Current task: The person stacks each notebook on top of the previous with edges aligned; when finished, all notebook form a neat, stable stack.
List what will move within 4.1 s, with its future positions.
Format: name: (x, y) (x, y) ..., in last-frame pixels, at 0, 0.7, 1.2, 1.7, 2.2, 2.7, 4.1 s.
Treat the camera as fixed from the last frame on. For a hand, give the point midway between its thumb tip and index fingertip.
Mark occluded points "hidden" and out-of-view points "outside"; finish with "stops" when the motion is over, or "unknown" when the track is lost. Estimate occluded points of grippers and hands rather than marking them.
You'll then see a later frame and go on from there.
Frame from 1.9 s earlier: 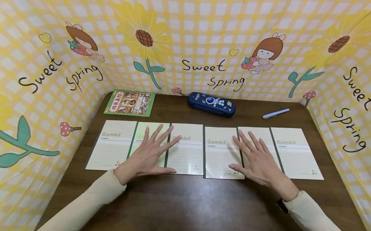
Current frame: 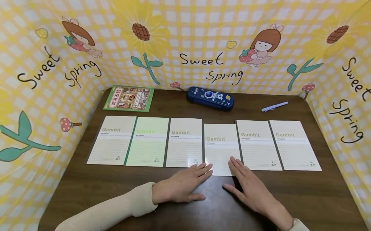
beige Gambit notebook: (222, 149) (222, 151) (222, 151) (222, 151) (221, 149) (207, 145) (184, 141)
left hand: (203, 183) (196, 170) (194, 166) (196, 165) (196, 165) (182, 161) (160, 156)
right hand: (220, 172) (236, 169) (235, 170) (235, 171) (234, 170) (219, 167) (196, 159)

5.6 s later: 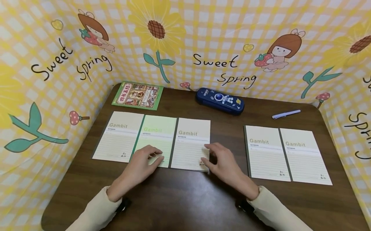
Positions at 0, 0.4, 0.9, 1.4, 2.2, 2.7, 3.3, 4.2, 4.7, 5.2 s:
green Gambit notebook: (155, 139) (155, 139) (156, 140) (153, 148) (152, 149) (152, 149) (151, 150) (153, 144) (174, 141) (191, 141)
left hand: (158, 156) (150, 157) (149, 161) (147, 169) (126, 162) (124, 162) (121, 163) (122, 158) (145, 154) (162, 154)
right hand: (196, 153) (165, 167) (154, 174) (152, 183) (162, 174) (163, 173) (158, 174) (162, 169) (182, 164) (199, 164)

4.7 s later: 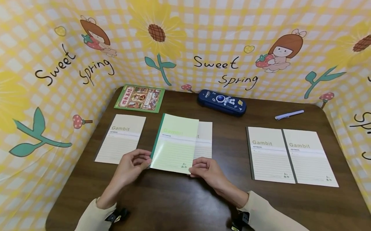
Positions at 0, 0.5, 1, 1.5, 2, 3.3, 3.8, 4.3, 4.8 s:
green Gambit notebook: (176, 143) (192, 143) stops
beige Gambit notebook: (121, 139) (121, 139) (121, 139) (121, 139) (121, 139) (121, 139) (121, 139) (122, 140) (132, 143)
left hand: (146, 156) (163, 156) (168, 160) (168, 160) (167, 158) (127, 154) (111, 154) (116, 157) (129, 165)
right hand: (184, 167) (201, 166) (206, 167) (205, 165) (204, 165) (158, 168) (132, 164) (128, 167) (140, 170)

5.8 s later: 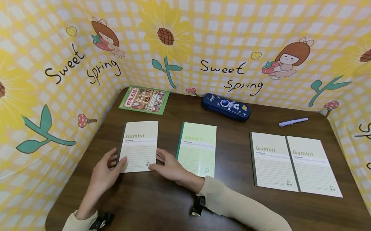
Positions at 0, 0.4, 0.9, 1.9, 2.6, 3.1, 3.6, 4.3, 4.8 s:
beige Gambit notebook: (139, 146) (139, 151) (140, 153) (186, 146) (197, 147) stops
left hand: (115, 152) (113, 158) (116, 160) (160, 151) (173, 150) (173, 151) (173, 152) (204, 156) (237, 174)
right hand: (147, 155) (152, 153) (152, 154) (196, 152) (208, 155) (207, 156) (208, 156) (233, 167) (267, 177)

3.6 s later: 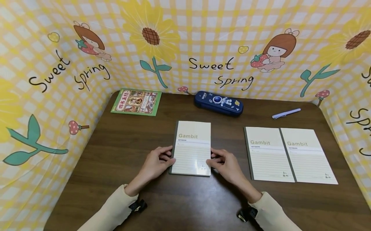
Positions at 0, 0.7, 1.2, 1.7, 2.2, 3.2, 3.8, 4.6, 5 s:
beige Gambit notebook: (268, 153) (268, 153) (268, 153) (268, 153) (266, 153) (252, 154) (251, 155) (253, 158) (238, 153)
left hand: (168, 152) (198, 155) (232, 170) (247, 185) (246, 186) (236, 169) (227, 154) (225, 160) (211, 155)
right hand: (202, 155) (228, 164) (262, 171) (272, 179) (269, 179) (259, 171) (265, 162) (263, 165) (248, 159)

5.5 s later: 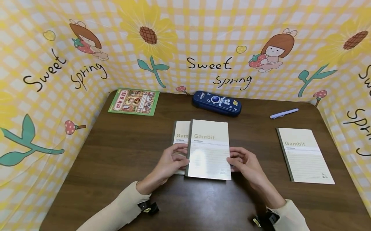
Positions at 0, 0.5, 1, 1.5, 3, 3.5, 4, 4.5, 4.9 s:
beige Gambit notebook: (209, 149) (192, 148) (189, 147) (189, 147) (191, 144) stops
beige Gambit notebook: (305, 155) (305, 155) (305, 155) (305, 155) (305, 155) (305, 155) (305, 154) (295, 153) (274, 151)
left hand: (183, 154) (167, 151) (166, 149) (166, 149) (236, 158) (279, 177) (292, 183) (278, 181) (258, 180)
right hand: (221, 153) (203, 152) (201, 152) (200, 152) (276, 166) (306, 174) (305, 176) (292, 176) (272, 177)

